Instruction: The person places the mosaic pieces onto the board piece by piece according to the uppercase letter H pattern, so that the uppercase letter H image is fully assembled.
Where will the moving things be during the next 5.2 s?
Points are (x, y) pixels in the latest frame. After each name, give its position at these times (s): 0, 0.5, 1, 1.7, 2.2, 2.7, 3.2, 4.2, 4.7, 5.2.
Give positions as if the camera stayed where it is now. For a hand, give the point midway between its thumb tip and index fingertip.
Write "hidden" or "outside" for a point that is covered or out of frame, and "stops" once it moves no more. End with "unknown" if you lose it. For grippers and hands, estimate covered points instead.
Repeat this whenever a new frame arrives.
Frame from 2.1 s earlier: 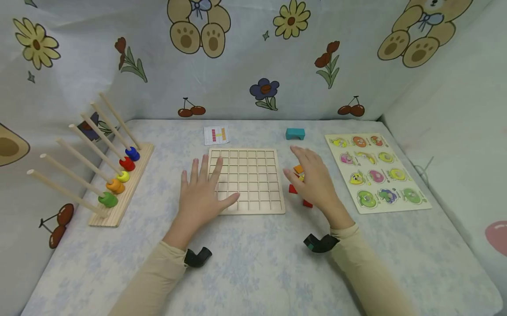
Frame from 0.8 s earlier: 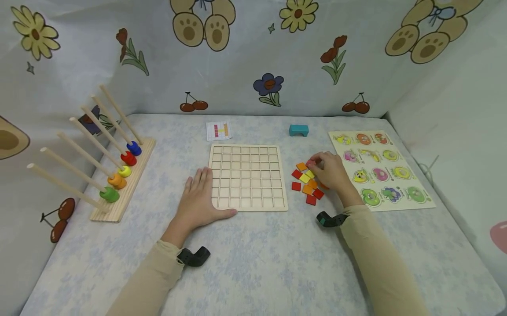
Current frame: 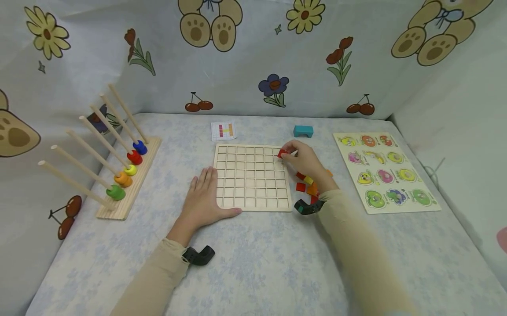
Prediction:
red square tile: (283, 154) (252, 153) (241, 155) stops
red square tile: (300, 176) (300, 176) (300, 176) (300, 176) (300, 176) (300, 176) (300, 176) (301, 174) (301, 175) (289, 165)
right hand: (285, 153) (254, 152) (243, 154) (242, 157) (251, 158) (283, 162) (302, 169) (303, 174) (303, 175) (290, 166)

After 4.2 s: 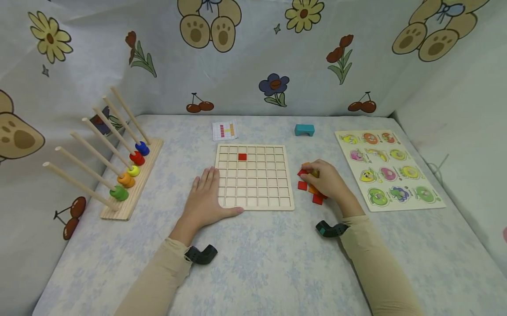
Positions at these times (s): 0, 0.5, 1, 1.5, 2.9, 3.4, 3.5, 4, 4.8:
red square tile: (302, 173) (302, 173) (290, 164) (258, 162) (241, 164) stops
right hand: (305, 172) (305, 173) (291, 164) (260, 162) (244, 165) (266, 168) (274, 170) (301, 175) (303, 182)

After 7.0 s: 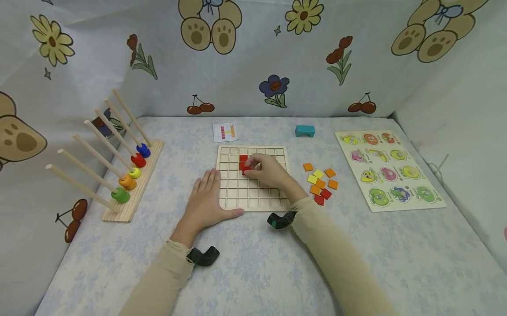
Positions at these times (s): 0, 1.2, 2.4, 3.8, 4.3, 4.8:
red square tile: (326, 194) (326, 194) (327, 194) (326, 193) (326, 185) (285, 179)
right hand: (248, 171) (255, 176) (329, 190) (330, 195) (327, 188) (286, 181)

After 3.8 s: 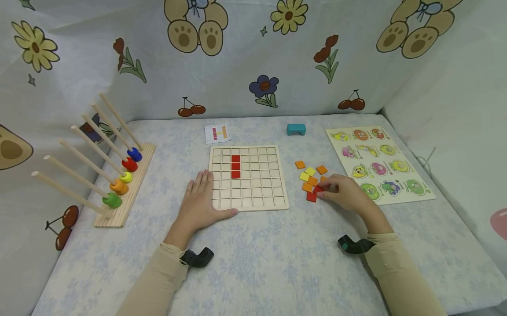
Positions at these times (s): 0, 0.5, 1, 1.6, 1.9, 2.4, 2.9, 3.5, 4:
red square tile: (318, 190) (317, 182) (276, 178) (237, 181) stops
right hand: (322, 192) (318, 185) (278, 180) (239, 182) (236, 183) (238, 186) (262, 184) (307, 192) (314, 197)

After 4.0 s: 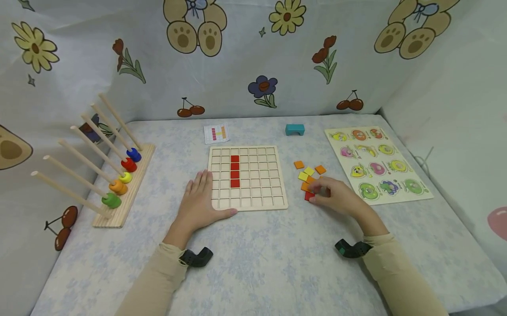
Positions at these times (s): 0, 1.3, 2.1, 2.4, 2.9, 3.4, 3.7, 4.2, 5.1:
red square tile: (309, 196) (262, 185) (234, 190) stops
right hand: (312, 197) (263, 188) (235, 192) (235, 193) (239, 191) (280, 175) (302, 173) (305, 176) (299, 174)

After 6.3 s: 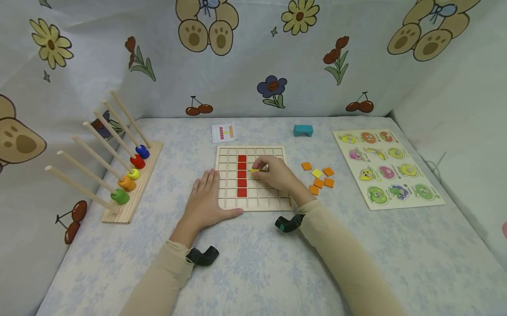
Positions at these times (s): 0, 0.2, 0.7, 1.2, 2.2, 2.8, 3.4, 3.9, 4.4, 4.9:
yellow square tile: hidden hidden hidden hidden hidden (316, 172) (317, 172) (317, 171) (307, 170) (272, 169)
right hand: (256, 173) (254, 173) (252, 173) (253, 175) (311, 167) (319, 169) (318, 171) (318, 171) (307, 170) (273, 169)

